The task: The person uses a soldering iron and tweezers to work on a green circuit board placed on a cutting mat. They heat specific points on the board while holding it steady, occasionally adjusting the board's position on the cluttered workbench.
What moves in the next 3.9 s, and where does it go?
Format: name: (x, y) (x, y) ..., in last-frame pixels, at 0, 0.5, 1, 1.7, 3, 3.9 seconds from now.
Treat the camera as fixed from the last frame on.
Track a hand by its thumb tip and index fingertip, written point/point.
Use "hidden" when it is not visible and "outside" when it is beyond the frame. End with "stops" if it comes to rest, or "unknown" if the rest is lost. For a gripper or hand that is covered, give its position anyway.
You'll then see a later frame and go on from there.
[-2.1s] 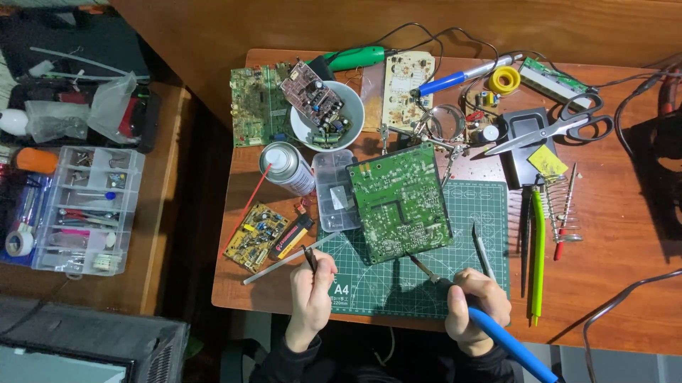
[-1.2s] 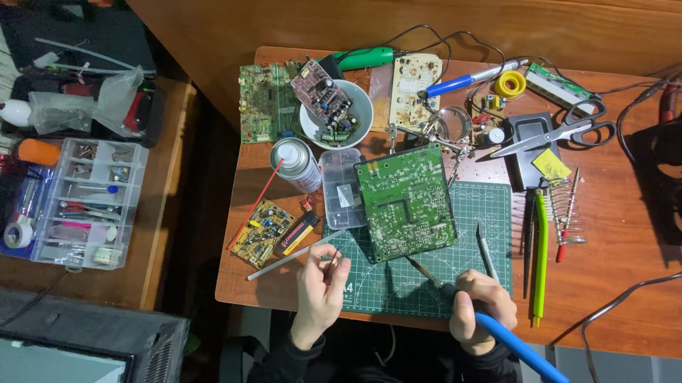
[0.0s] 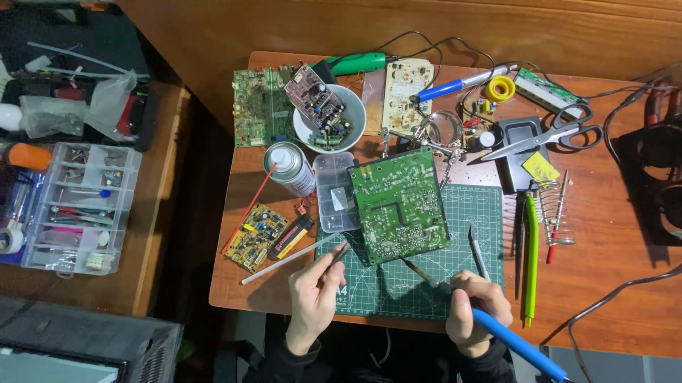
blue-handled soldering iron: (483, 319) (488, 310) (475, 311) stops
black tweezers: (335, 260) (329, 248) (345, 252) (352, 255) stops
left hand: (335, 265)/(339, 242) (325, 261)/(339, 259) (342, 261)/(354, 251) (345, 263)/(359, 273) (349, 263)/(364, 258) (349, 263)/(365, 260)
right hand: (461, 290)/(461, 296) (461, 278)/(464, 284) (449, 286)/(454, 295) (444, 284)/(449, 292) stops

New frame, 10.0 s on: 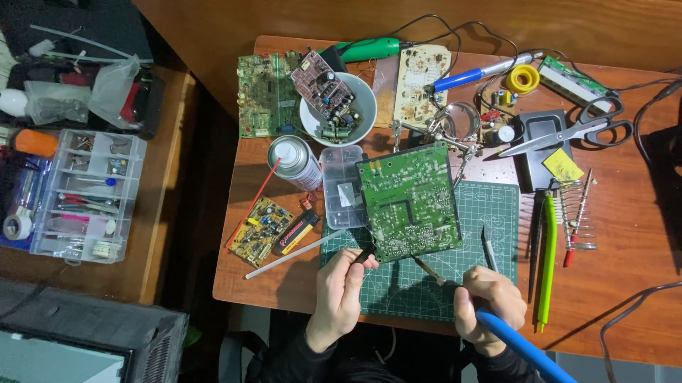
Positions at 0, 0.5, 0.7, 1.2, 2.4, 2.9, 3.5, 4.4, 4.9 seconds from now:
blue-handled soldering iron: (488, 320) (486, 318) (488, 322) (496, 321) (506, 321) (515, 326) (519, 334) (534, 337) (530, 334)
black tweezers: (362, 255) (364, 255) (362, 256) (361, 255) (356, 258) (353, 266) (362, 266) (380, 283) (406, 291)
left hand: (357, 264)/(374, 265) (357, 264)/(374, 265) (356, 264)/(373, 265) (356, 264)/(370, 267) (355, 266)/(368, 262) (348, 270)/(363, 273) (352, 271)/(362, 282) (380, 290)/(378, 278) (407, 296)/(405, 288)
right hand: (460, 287)/(464, 299) (456, 286)/(462, 297) (459, 287)/(462, 295) (466, 286)/(469, 291) (489, 290)/(491, 291) (505, 302)/(506, 296) (503, 308)/(497, 303) (518, 308)/(515, 312) (520, 317)/(511, 317)

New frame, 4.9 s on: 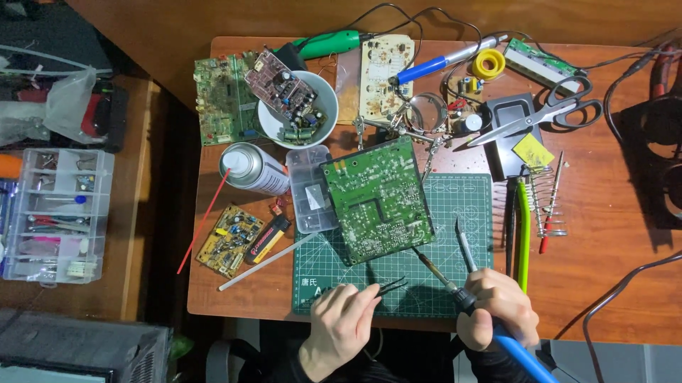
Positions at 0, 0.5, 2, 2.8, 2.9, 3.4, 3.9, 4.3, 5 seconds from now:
black tweezers: (378, 290) (371, 295) (403, 276) (403, 273) (402, 274) (405, 273) (405, 273) (404, 275) (400, 279)
left hand: (379, 295)/(377, 288) (370, 299)/(368, 292) (402, 280)/(401, 275) (403, 279)/(402, 273) (403, 279)/(403, 273) (401, 280)/(403, 274) (401, 281)/(403, 269) (401, 280)/(402, 274) (398, 286)/(397, 280)
right hand: (484, 312)/(478, 311) (473, 301)/(472, 301) (495, 309)/(490, 308) (494, 307)/(487, 306) stops

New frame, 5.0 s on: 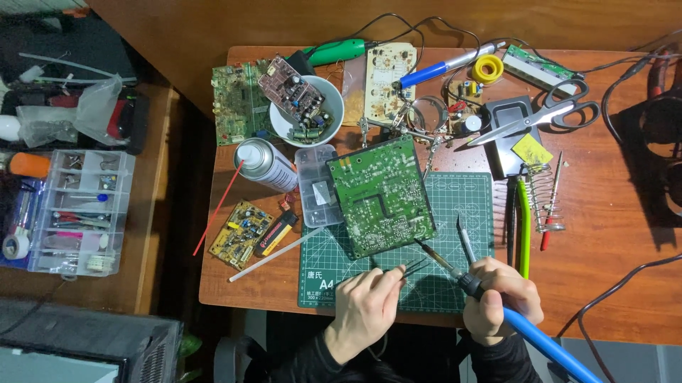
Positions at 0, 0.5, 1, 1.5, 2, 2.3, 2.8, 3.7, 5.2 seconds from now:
blue-handled soldering iron: (505, 314) (490, 309) (480, 308) (448, 297) (444, 295) (444, 296) (439, 288) (442, 283) (440, 289)
black tweezers: (403, 272) (346, 262) (338, 252) (327, 257) (336, 251) stops
left hand: (401, 278)/(400, 273) (347, 263)/(345, 250) (339, 259)/(338, 243) stops
right hand: (492, 292)/(488, 293) (480, 287)/(477, 288) (468, 283)/(469, 286) (433, 276)/(435, 277) (426, 272)/(430, 278) (425, 272)/(429, 276) (415, 264)/(420, 269) (417, 259)/(421, 266) (412, 264)/(419, 269)

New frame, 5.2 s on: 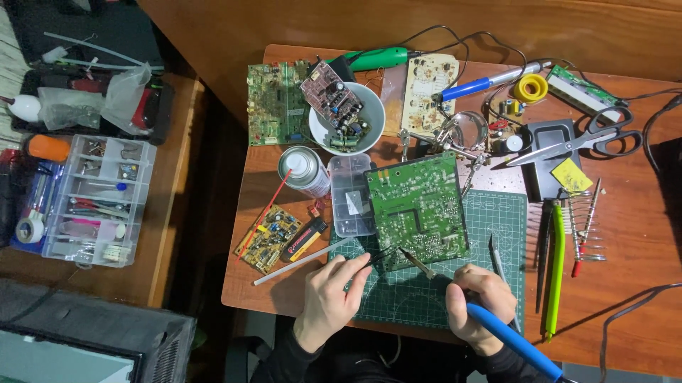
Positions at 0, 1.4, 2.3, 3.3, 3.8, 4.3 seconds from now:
blue-handled soldering iron: (478, 313) (479, 313) (477, 308) (478, 305) (477, 306) (511, 332)
black tweezers: (369, 262) (366, 264) (367, 262) (356, 266) (353, 265) (343, 261)
left hand: (366, 269)/(367, 254) (367, 269)/(368, 256) (367, 269)/(366, 255) (365, 270)/(363, 259) (360, 266)/(357, 255) (345, 270)/(347, 265)
right hand: (451, 285)/(456, 290) (453, 285)/(456, 290) (449, 282)/(453, 287) (452, 281)/(455, 284) (454, 282)/(456, 285) (509, 312)/(511, 313)

